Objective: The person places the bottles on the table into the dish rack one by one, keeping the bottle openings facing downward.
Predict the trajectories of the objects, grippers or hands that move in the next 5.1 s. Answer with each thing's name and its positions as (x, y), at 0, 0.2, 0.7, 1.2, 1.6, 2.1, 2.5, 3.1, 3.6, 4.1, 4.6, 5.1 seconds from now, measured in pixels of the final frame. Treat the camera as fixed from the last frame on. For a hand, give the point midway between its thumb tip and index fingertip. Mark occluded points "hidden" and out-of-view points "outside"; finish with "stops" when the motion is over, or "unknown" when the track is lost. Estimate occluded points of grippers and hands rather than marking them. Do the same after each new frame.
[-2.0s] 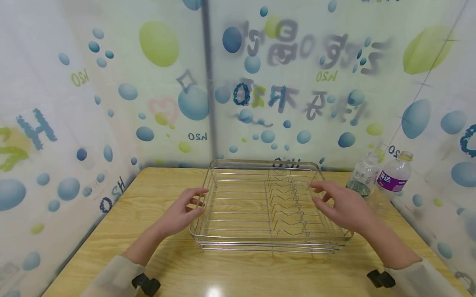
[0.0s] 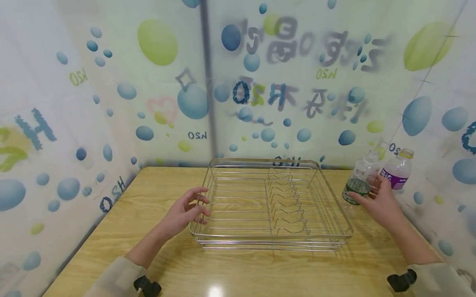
clear plastic bottle with green label: (356, 191) (356, 191) (359, 185) (355, 168) (329, 163) (295, 171) (285, 180) (274, 190) (271, 193) (265, 187) (258, 182) (262, 179)
left hand: (203, 199) (203, 199) (202, 198) (202, 198) (202, 198) (201, 198) (202, 186) (241, 182) (250, 193) (243, 188) (237, 185) (245, 190)
right hand: (360, 182) (359, 184) (358, 181) (352, 164) (326, 159) (290, 169) (278, 180) (266, 191) (263, 193) (274, 180) (283, 174) (278, 158)

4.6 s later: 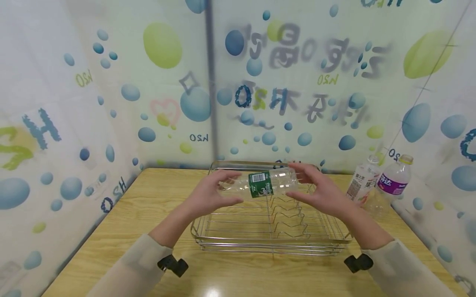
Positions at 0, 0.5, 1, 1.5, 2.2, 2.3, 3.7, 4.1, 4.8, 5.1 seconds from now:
clear plastic bottle with green label: (260, 184) (264, 182) (263, 183) (259, 177) (259, 176) (259, 176) (253, 154) (240, 147) (227, 144) (227, 151)
left hand: (238, 187) (247, 192) (253, 197) (252, 188) (251, 189) (246, 188) (202, 199) stops
right hand: (284, 178) (279, 161) (270, 155) (265, 161) (258, 167) (259, 166) (254, 144) (240, 137) (227, 137) (227, 143)

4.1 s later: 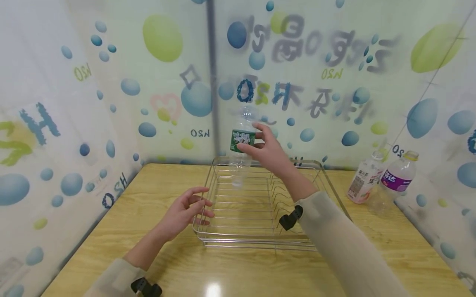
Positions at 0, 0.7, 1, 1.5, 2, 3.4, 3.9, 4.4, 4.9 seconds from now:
clear plastic bottle with green label: (242, 144) (229, 141) (229, 148) (228, 160) (228, 162) (223, 163) stops
right hand: (243, 133) (229, 133) (229, 140) (226, 153) (227, 155) (224, 160) (224, 160) (227, 157) (236, 131)

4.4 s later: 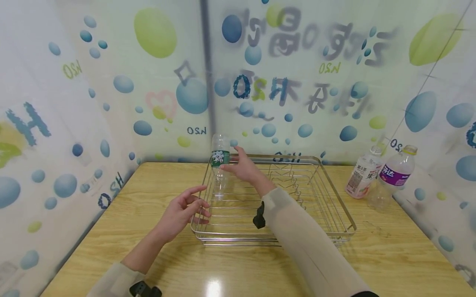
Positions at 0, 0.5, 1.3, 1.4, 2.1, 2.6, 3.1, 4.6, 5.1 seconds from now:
clear plastic bottle with purple label: (389, 181) (389, 181) (389, 181) (389, 181) (389, 181) (389, 181) (390, 182) (360, 167) (327, 169)
right hand: (224, 155) (232, 128) (311, 150) (323, 153) (400, 170) (410, 179) (399, 176) (355, 162) (315, 164)

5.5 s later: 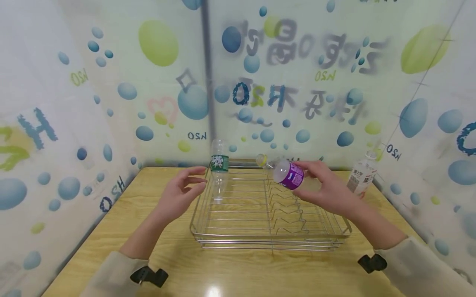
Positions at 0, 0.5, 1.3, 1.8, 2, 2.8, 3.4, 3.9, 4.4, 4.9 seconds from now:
clear plastic bottle with purple label: (300, 181) (283, 193) (273, 195) (264, 189) (264, 188) (264, 178) (258, 172) (259, 173) stops
left hand: (202, 178) (244, 183) (247, 194) (234, 192) (235, 193) (250, 188) (248, 181) (250, 183) (250, 184) (220, 184)
right hand: (289, 180) (275, 193) (275, 193) (290, 185) (291, 180) (280, 159) (263, 168) (257, 173) (256, 175) (259, 174)

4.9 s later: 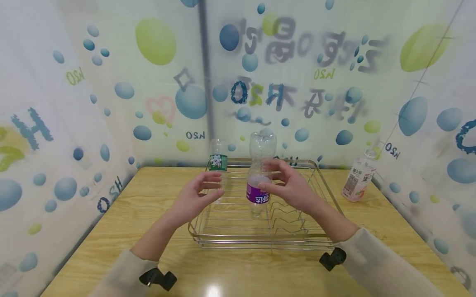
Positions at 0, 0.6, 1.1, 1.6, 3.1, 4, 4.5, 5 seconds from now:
clear plastic bottle with purple label: (260, 173) (261, 172) (259, 166) (254, 150) (236, 149) (234, 163) (235, 166) (235, 167)
left hand: (218, 184) (195, 193) (198, 199) stops
right hand: (258, 174) (259, 172) (256, 167) (251, 149) (234, 145) (231, 160) (233, 162) (234, 165)

